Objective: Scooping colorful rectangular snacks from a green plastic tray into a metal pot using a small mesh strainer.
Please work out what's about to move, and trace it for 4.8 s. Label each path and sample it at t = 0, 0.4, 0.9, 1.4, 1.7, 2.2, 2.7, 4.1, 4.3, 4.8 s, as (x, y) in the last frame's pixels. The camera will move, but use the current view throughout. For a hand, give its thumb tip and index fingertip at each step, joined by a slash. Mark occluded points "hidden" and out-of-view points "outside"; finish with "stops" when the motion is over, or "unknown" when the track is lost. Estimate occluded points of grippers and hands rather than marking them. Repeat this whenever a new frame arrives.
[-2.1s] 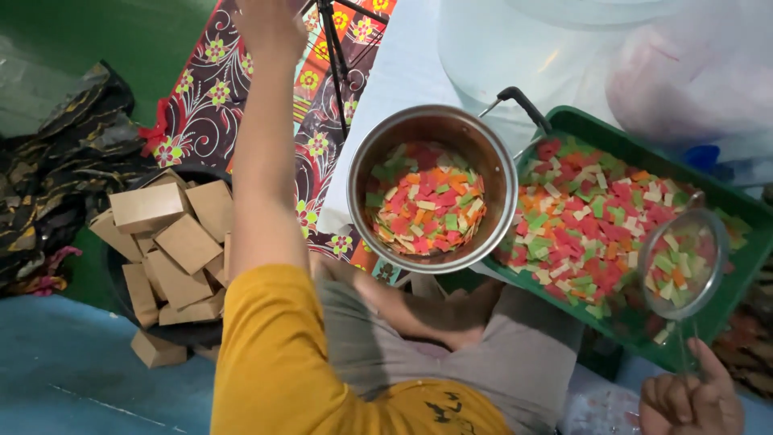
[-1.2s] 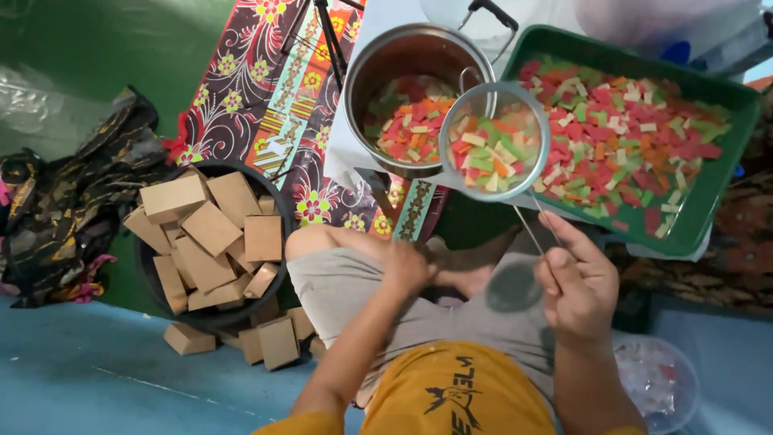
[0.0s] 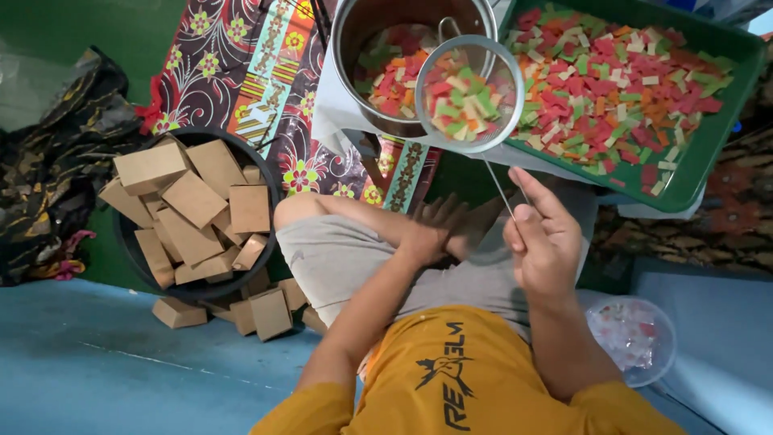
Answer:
small metal mesh strainer: (470, 95) (477, 101) (474, 99) (468, 99) (485, 92) (491, 92) (465, 106) (471, 104) (461, 108) (446, 118)
scoop of colorful rectangular snacks: (465, 105) (472, 110) (470, 109) (464, 109) (479, 104) (485, 105) (462, 116) (469, 112) (456, 119) (443, 126)
left hand: (448, 254)/(458, 214) (458, 251)/(453, 234) (447, 259)/(459, 211) (444, 257)/(459, 212) (452, 254)/(454, 224) (455, 256)/(451, 231) (451, 259)/(449, 228) (449, 259)/(453, 221) (453, 256)/(452, 226) (461, 250)/(450, 236)
right hand: (520, 206)/(520, 166) (533, 207)/(534, 167) (530, 207)/(530, 169) (532, 204)/(531, 169) (534, 205)/(535, 168) (537, 206)/(540, 169) (526, 210)/(526, 175) (523, 207)/(521, 168) (524, 210)/(520, 173) (517, 211)/(513, 176)

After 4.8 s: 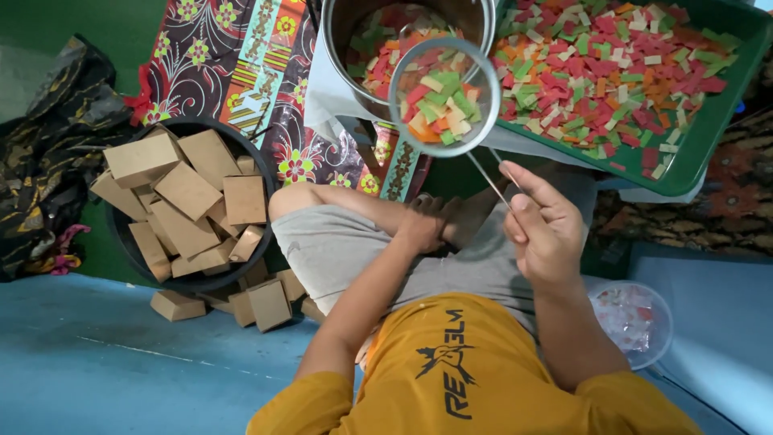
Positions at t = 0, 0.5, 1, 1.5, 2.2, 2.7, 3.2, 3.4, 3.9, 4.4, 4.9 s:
small metal mesh strainer: (444, 98) (434, 109) (413, 124) (427, 113) (453, 94) (450, 92) (439, 101) (445, 99) (442, 104) (441, 104) (432, 111)
scoop of colorful rectangular snacks: (441, 106) (433, 115) (413, 128) (431, 112) (449, 103) (445, 104) (439, 108) (447, 102) (444, 109) (443, 108) (432, 117)
right hand: (518, 194)/(514, 158) (513, 199)/(505, 164) (498, 212)/(492, 181) (504, 205)/(497, 172) (514, 201)/(513, 164) (515, 199)/(512, 160) (515, 200)/(510, 163) (514, 200)/(511, 164) (511, 200)/(505, 165) (508, 202)/(502, 167) (502, 208)/(497, 178)

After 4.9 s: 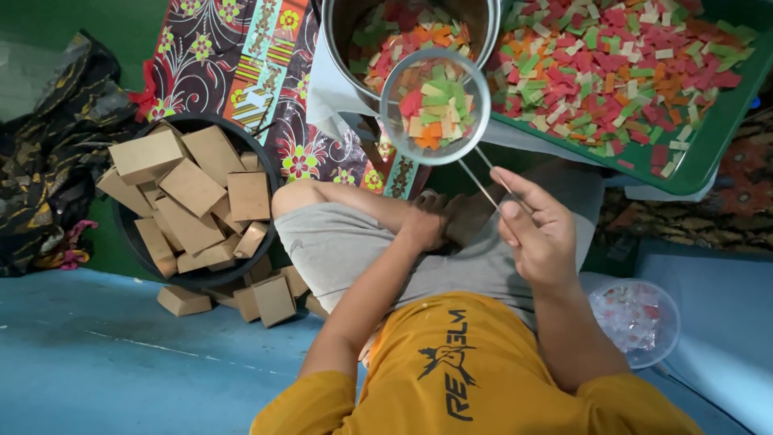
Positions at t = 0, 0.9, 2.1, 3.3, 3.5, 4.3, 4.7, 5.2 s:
small metal mesh strainer: (435, 106) (417, 118) (418, 120) (423, 116) (420, 118) stops
scoop of colorful rectangular snacks: (435, 112) (415, 122) stops

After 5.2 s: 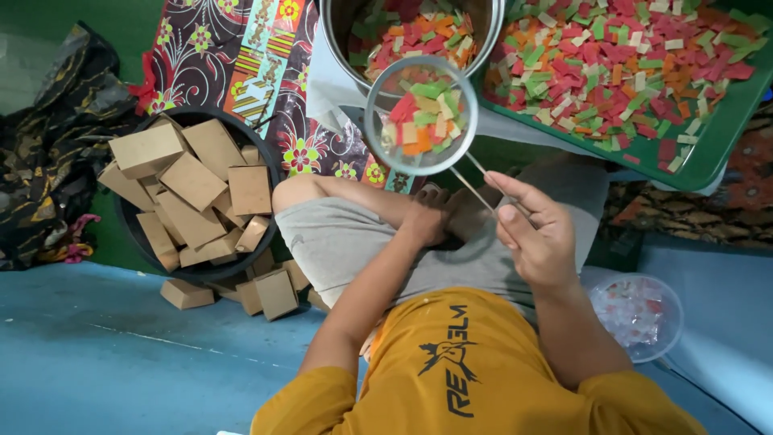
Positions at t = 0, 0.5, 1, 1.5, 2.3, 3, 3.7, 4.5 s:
small metal mesh strainer: (420, 116) (430, 106) (438, 96) (445, 91) (438, 93) (422, 109) (459, 80) (450, 83)
scoop of colorful rectangular snacks: (422, 118) (433, 108) (437, 104) (441, 102) (434, 105) (427, 109) (462, 86) (450, 90)
left hand: (459, 221)/(457, 213) (446, 235)/(454, 202) (454, 231)/(450, 212) (462, 230)/(456, 215) (449, 234)/(456, 199) (455, 231)/(453, 210) (449, 235)/(459, 196) (451, 238)/(457, 200)
right hand: (506, 209)/(500, 178) (509, 205)/(504, 174) (509, 202)/(505, 170) (513, 198)/(510, 163) (511, 200)/(507, 166) (507, 205)/(503, 173) (519, 193)/(517, 156) (526, 188)/(523, 152)

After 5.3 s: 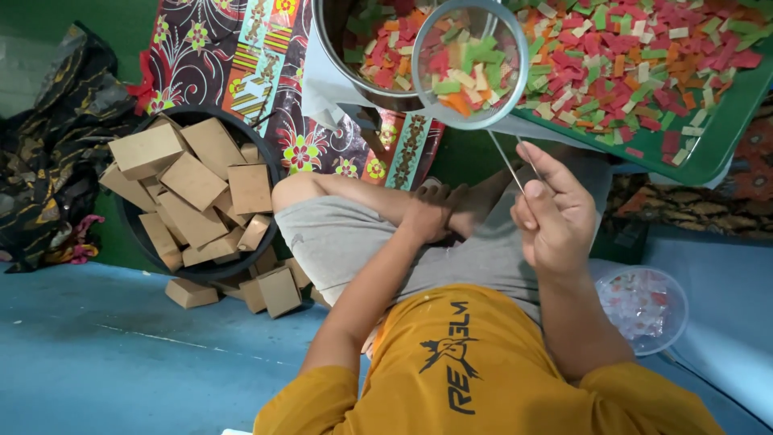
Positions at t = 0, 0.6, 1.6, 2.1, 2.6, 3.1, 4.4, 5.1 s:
small metal mesh strainer: (470, 64) (453, 81) (595, 51) (521, 113) (496, 164) (495, 163) (497, 153) (496, 153)
scoop of colorful rectangular snacks: (467, 76) (453, 93) hidden hidden hidden hidden hidden hidden
left hand: (451, 234)/(460, 192) (468, 227)/(458, 212) (458, 234)/(463, 200) (461, 230)/(448, 218) (532, 145)/(534, 113) (634, 115)/(651, 49) (644, 75)/(620, 10) (626, 81)/(612, 9)
right hand: (529, 181)/(527, 139) (528, 185)/(524, 144) (585, 152)/(572, 119) (547, 176)/(540, 157) (552, 201)/(554, 190) (554, 193)/(553, 186) (555, 187)/(551, 179) (555, 187)/(551, 178)

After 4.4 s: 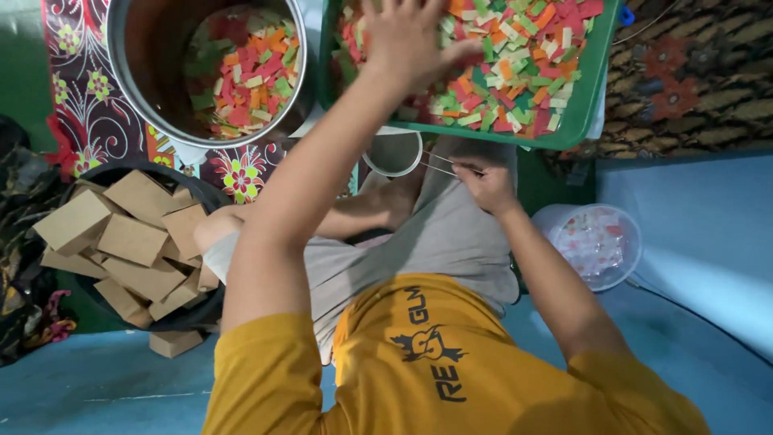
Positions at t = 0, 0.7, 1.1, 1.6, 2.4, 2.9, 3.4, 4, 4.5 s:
small metal mesh strainer: (393, 149) (393, 148) (404, 150) (407, 150) (395, 144) (374, 218) (352, 68) (300, 3) (202, 43)
handful of colorful rectangular snacks: hidden hidden hidden hidden hidden hidden (282, 45) (206, 49) (164, 2)
left hand: (487, 48)/outside (473, 58)/outside (519, 76)/outside (516, 98)/(532, 22) (276, 103)/(226, 11) (271, 113)/(260, 18) (280, 60)/(280, 41) (223, 94)/(230, 83) (182, 22)/(154, 0)
right hand: (456, 168)/(452, 160) (457, 168)/(452, 159) (456, 166)/(451, 158) (459, 161)/(454, 155) (463, 163)/(455, 157) (457, 208)/(435, 204) (431, 232)/(402, 167) (399, 109)/(394, 61) (314, 120)/(298, 92)

